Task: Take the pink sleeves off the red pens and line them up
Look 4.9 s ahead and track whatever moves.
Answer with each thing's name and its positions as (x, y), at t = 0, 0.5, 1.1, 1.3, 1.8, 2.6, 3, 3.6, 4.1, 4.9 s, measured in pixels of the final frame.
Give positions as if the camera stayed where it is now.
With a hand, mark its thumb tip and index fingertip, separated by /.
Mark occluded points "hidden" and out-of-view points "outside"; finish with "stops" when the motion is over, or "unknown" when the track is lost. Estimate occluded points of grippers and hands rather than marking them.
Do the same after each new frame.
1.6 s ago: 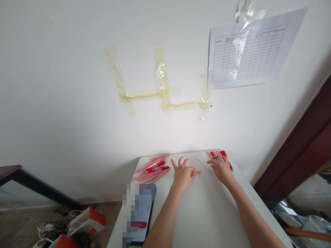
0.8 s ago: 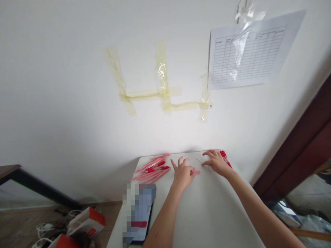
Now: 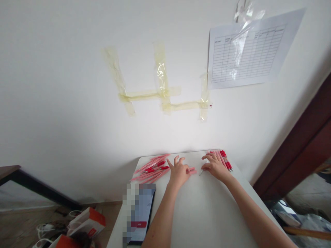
thin white pen refill: (202, 172) (203, 171) (204, 171) (203, 171) (203, 171) (198, 171) (195, 169) (196, 170) (197, 172) (189, 162)
pink front pen sleeve: (191, 173) (192, 175) (192, 174) (192, 173) (191, 172) (193, 172) (190, 171) (191, 171) (192, 173) (182, 166)
left hand: (191, 173)/(190, 173) (194, 176)/(191, 176) (193, 174)/(189, 176) (193, 174)/(189, 176) (191, 174)/(189, 175) (192, 173)/(192, 173) (190, 172)/(190, 171) (190, 173)/(190, 171) (193, 175)/(192, 174) (184, 166)/(183, 167)
right hand: (204, 167)/(202, 170) (206, 166)/(205, 169) (209, 166)/(207, 168) (208, 166)/(206, 168) (207, 167)/(205, 168) (201, 169)/(200, 169) (205, 168)/(203, 166) (203, 168)/(201, 168) (203, 169)/(201, 170) (202, 168)/(200, 162)

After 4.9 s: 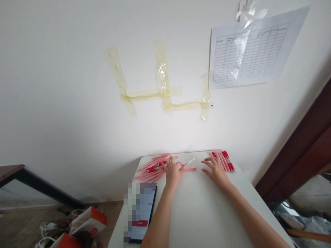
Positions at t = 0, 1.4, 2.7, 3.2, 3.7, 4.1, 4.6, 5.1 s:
pink front pen sleeve: (184, 166) (182, 167) (184, 169) (185, 170) (186, 171) (187, 171) (183, 173) (183, 173)
pink rear pen sleeve: (190, 169) (200, 168) (207, 165) (206, 167) (206, 166) (207, 164) (210, 159) (214, 159)
small pink pen plunger: hidden hidden (227, 195) (227, 195) (227, 195) (227, 195) (227, 195) (233, 202)
left hand: (185, 166)/(185, 168) (183, 168)/(182, 168) (185, 169)/(184, 170) (186, 170)/(184, 171) (187, 173)/(187, 171) (190, 174)/(190, 170) (209, 183)/(208, 181) (236, 201)/(231, 197)
right hand: (203, 168)/(201, 162) (202, 168)/(202, 166) (207, 165)/(203, 159) (205, 164)/(202, 158) (205, 164)/(203, 159) (206, 162)/(204, 158) (208, 160)/(207, 155) (216, 157)/(215, 153)

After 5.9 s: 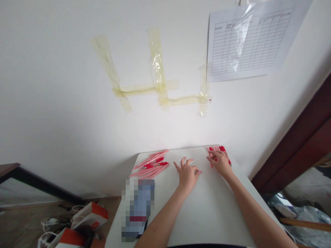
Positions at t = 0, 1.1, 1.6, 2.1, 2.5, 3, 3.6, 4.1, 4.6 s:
pink rear pen sleeve: (211, 163) (203, 167) (205, 163) (200, 169) (199, 171) (199, 172) (197, 165) stops
small pink pen plunger: (200, 172) (192, 167) (191, 165) (194, 168) (198, 166) (203, 162) stops
left hand: (201, 173)/(200, 173) (191, 169)/(192, 168) (189, 167)/(190, 167) (193, 168)/(193, 168) (196, 170)/(196, 170) (197, 175)/(195, 173) (194, 169)/(194, 167) stops
right hand: (208, 156)/(208, 153) (206, 167)/(207, 168) (206, 163)/(204, 161) (200, 169)/(198, 169) (199, 168)/(198, 168) (206, 163)/(206, 162) (207, 161)/(207, 161) (206, 162)/(205, 161) (205, 163)/(201, 160)

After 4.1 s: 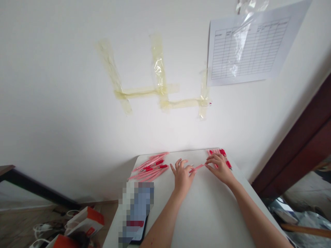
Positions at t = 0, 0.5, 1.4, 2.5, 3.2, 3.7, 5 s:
pink rear pen sleeve: (198, 168) (198, 167) (199, 168) (202, 166) (204, 164) (204, 165) (207, 165)
left hand: (194, 172)/(194, 170) (195, 171)/(195, 169) (195, 175)/(195, 173) (186, 170)/(186, 169) (187, 169)/(187, 170) unknown

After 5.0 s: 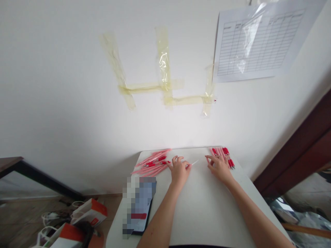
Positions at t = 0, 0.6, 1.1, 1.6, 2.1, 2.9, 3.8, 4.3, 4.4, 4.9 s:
thin white pen refill: (194, 163) (202, 174) (196, 165) (196, 165) (196, 165) (196, 165) hidden hidden hidden hidden
pink front pen sleeve: (189, 167) (196, 174) (193, 170) hidden hidden hidden hidden hidden hidden hidden
pink rear pen sleeve: (209, 163) (210, 164) (210, 164) (211, 163) (211, 164) (208, 162) (203, 163) (202, 166) stops
small pink pen plunger: hidden (206, 178) (206, 178) (206, 178) (203, 174) (200, 170) (198, 167) (196, 164) (197, 165) (198, 159)
left hand: (190, 166)/(190, 166) (199, 175)/(197, 175) (198, 174)/(196, 169) (207, 178)/(203, 178) (204, 175)/(201, 176) (200, 170)/(199, 170) (197, 168)/(198, 168) (191, 163)/(192, 164) stops
right hand: (209, 164)/(205, 158) (211, 159)/(211, 154) (211, 160)/(210, 153) (212, 159)/(212, 153) (212, 159)/(212, 153) (208, 158)/(210, 150) (206, 159)/(207, 154) (201, 166)/(199, 165) stops

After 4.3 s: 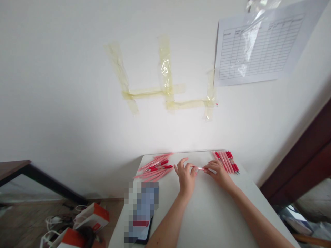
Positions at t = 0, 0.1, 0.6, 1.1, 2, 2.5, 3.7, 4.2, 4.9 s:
thin white pen refill: hidden hidden hidden (198, 170) (206, 175) (196, 170) (194, 163) (194, 165) (193, 167)
pink front pen sleeve: hidden hidden hidden (195, 174) (202, 181) (191, 173) (185, 164) (187, 165) (189, 168)
pink rear pen sleeve: (206, 170) (206, 171) (204, 169) (208, 166) (210, 163) (209, 164) (207, 164) (205, 166) (203, 167)
left hand: (194, 168)/(195, 168) (194, 168)/(195, 169) (195, 167)/(195, 166) (193, 171)/(193, 169) (203, 181)/(200, 183) (190, 173)/(190, 175) (184, 166)/(185, 164) (185, 167)/(187, 165) (189, 168)/(190, 167)
right hand: (205, 170)/(203, 169) (204, 172)/(202, 171) (205, 170)/(204, 169) (207, 168)/(207, 167) (210, 165)/(210, 161) (209, 166)/(210, 166) (212, 166)/(209, 164) (210, 168)/(206, 166) (208, 170)/(204, 166)

